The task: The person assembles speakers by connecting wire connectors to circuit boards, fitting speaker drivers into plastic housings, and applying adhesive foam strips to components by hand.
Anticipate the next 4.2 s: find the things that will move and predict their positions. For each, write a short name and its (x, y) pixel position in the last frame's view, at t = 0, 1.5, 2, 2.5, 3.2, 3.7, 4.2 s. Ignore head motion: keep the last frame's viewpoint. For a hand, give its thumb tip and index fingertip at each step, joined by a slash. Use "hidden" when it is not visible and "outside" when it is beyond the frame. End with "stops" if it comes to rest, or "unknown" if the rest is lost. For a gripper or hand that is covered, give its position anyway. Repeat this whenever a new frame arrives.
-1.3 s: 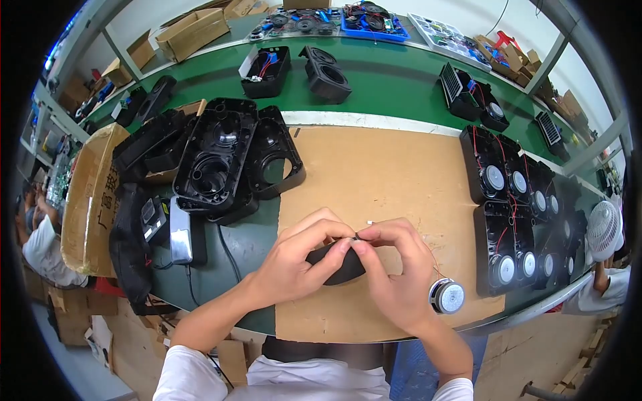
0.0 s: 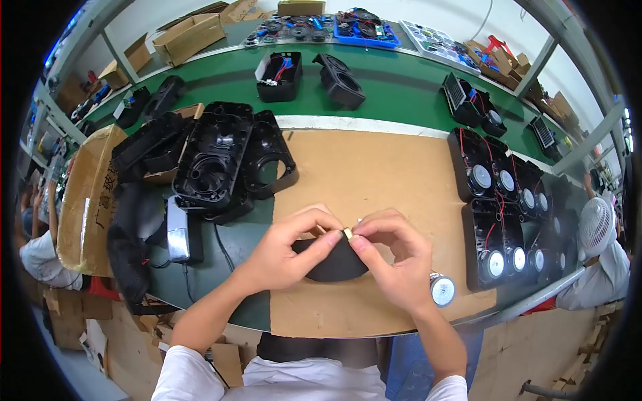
black foam sheet with yellow backing: (333, 260) (271, 240) stops
thin black foam strip: hidden (425, 259) (432, 276) (433, 256) (428, 256) hidden hidden
round speaker driver with wires: (440, 290) (425, 237) (435, 254) (428, 245) (427, 242) (431, 272) (489, 265)
black front speaker housing: (340, 81) (340, 81) (340, 81) (340, 81) (340, 81) (340, 81) (423, 81)
left hand: (334, 239)/(342, 235) (434, 239)/(408, 225) (438, 261)/(417, 238) (432, 244)/(405, 230) (432, 238)/(403, 231) (414, 145)/(426, 110) (430, 62)/(419, 54)
right hand: (353, 239)/(354, 229) (446, 253)/(447, 244) (452, 239)/(456, 232) (414, 281)/(429, 276) (404, 272)/(416, 267) (424, 281)/(437, 232) (474, 276)/(476, 251)

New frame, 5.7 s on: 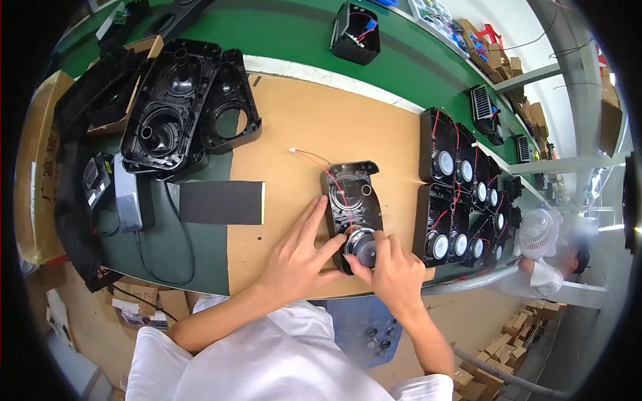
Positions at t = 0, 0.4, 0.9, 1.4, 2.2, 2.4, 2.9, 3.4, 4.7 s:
round speaker driver with wires: (362, 248) (358, 241) (355, 239) (353, 239) (400, 268) (400, 268) (400, 268) hidden hidden
black front speaker housing: (353, 211) (350, 206) (351, 208) (358, 208) (396, 227) stops
black rear housing with battery and circuit board: (356, 33) (356, 33) (356, 33) (356, 33) (417, 45) (429, 61) (363, 189) (356, 181) (377, 183)
left hand: (341, 271)/(342, 237) (338, 267)/(338, 235) (338, 268)/(337, 234) (338, 271)/(341, 230) (385, 71)/(388, 53) (382, 79)/(381, 59) (286, 227)/(273, 198) (289, 211)/(262, 207) (294, 210)/(297, 189)
right hand: (347, 255)/(381, 237) (344, 249)/(375, 233) (342, 250)/(368, 233) (345, 244)/(370, 235) (394, 184)/(388, 181) (411, 198)/(401, 195) (383, 232)/(376, 227) (342, 220)/(343, 211) (311, 192)/(301, 198)

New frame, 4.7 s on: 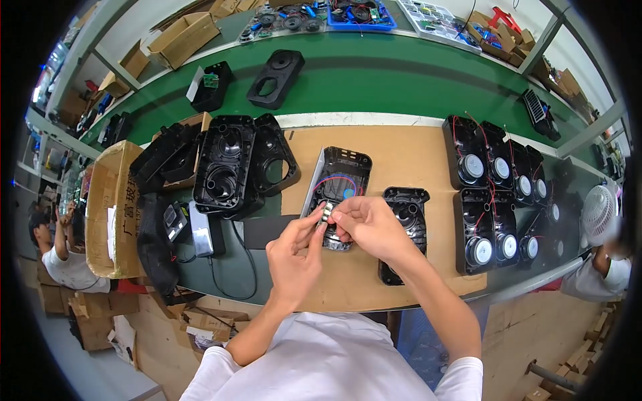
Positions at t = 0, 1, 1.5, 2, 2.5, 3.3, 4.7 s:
round speaker driver with wires: hidden (398, 83) (435, 64) stops
black front speaker housing: (404, 229) (394, 76) (429, 57) stops
black rear housing with battery and circuit board: (338, 192) (349, 53) (389, 53) stops
black front speaker housing: (275, 78) (275, 78) (296, 58) (352, 252) (350, 257) stops
black rear housing with battery and circuit board: (210, 86) (210, 86) (210, 86) (210, 86) (239, 74) (319, 103) (367, 129)
black housing with fitted speaker driver: (465, 152) (465, 152) (463, 153) (460, 146) (455, 135) (421, 177) (427, 171)
left hand: (321, 229)/(321, 213) (352, 96)/(356, 76) (297, 80)/(286, 65) (336, 268)/(321, 228) (252, 89)/(240, 84) (328, 154)/(314, 141) (361, 141)/(354, 139)
right hand: (334, 214)/(329, 221) (381, 117)/(413, 90) (452, 145)/(488, 136) (445, 159)/(478, 143) (442, 153)/(445, 151) (389, 150)/(404, 148) (405, 136)/(405, 137)

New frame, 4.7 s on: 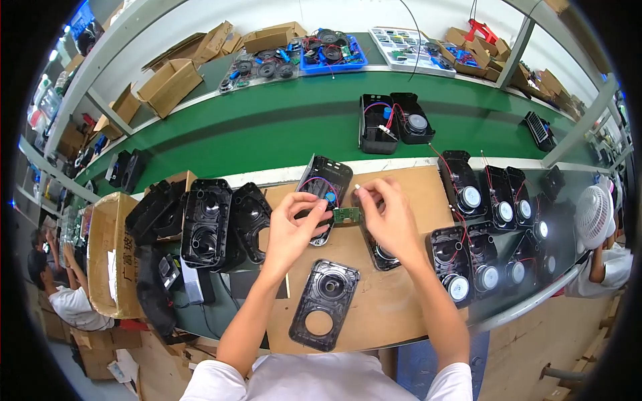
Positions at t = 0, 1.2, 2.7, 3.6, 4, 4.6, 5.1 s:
black rear housing with battery and circuit board: (323, 192) (314, 194) (306, 167) (314, 131) (323, 127) (326, 125) (346, 135)
black housing with fitted speaker driver: (381, 241) (381, 241) (362, 186) (383, 132) stops
black front speaker housing: (253, 221) (253, 221) (253, 221) (286, 188) (277, 185) (274, 188) (271, 187)
left hand: (320, 202)/(317, 199) (321, 227)/(320, 214) (327, 201)/(322, 200) (316, 153)/(292, 133) (311, 148)/(307, 130) (306, 113)/(300, 139) (327, 187)/(293, 171)
right hand: (364, 192)/(365, 192) (334, 216)/(336, 214) (360, 223)/(389, 191) (306, 199)/(316, 196) (301, 193)/(315, 191) (313, 172)/(324, 152) (330, 195)/(351, 174)

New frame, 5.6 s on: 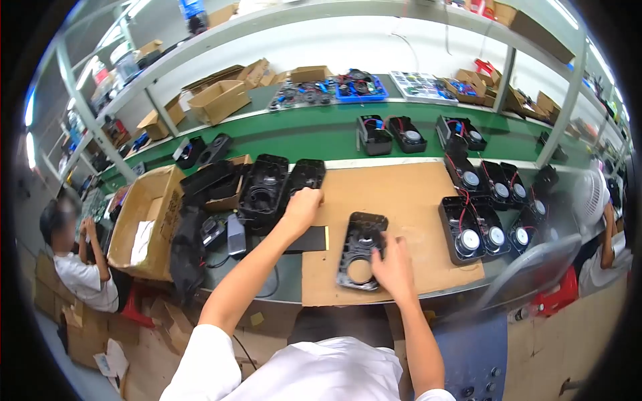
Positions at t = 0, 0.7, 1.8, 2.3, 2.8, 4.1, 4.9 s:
black front speaker housing: (362, 251) (365, 226) hidden hidden hidden (363, 228) (363, 228)
round speaker driver with wires: hidden hidden (490, 399) (476, 400) outside (353, 293) (350, 272)
round speaker driver with wires: hidden hidden outside outside outside (374, 296) (421, 235)
left hand: (317, 202)/(316, 202) (279, 216)/(253, 178) (405, 309)/(426, 285) (421, 346)/(433, 333) (406, 335)/(410, 322) (355, 318)/(366, 267) (345, 292)/(349, 268)
right hand: (373, 251)/(386, 234) (374, 219)/(384, 209) (450, 368)/(451, 370) (480, 394)/outside (477, 400)/outside (360, 309)/(370, 273) (405, 230)/(431, 225)

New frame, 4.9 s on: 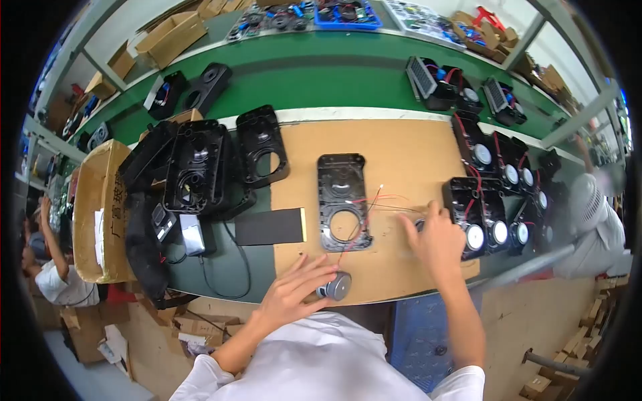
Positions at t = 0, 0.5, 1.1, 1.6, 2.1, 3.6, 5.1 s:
black foam sheet with yellow backing: (270, 227) (284, 228) (283, 261) (289, 273) (258, 236) (253, 246) (253, 246)
round speaker driver with wires: (335, 286) (310, 280) (310, 280) (310, 280) (310, 280) (324, 310) (328, 309)
thin black foam strip: hidden hidden hidden hidden (399, 250) (352, 314) (342, 304)
left hand: (328, 299)/(333, 275) (284, 247)/(279, 209) (284, 256)/(285, 239) (278, 260)/(285, 250) (246, 217)/(243, 206) (308, 326)/(325, 308) (309, 319)/(327, 305)
right hand: (402, 218)/(434, 214) (410, 216)/(441, 203) (291, 248)/(292, 230) (292, 258)/(294, 246) (412, 243)/(417, 239) (353, 304)/(356, 298) (365, 330)/(359, 321)

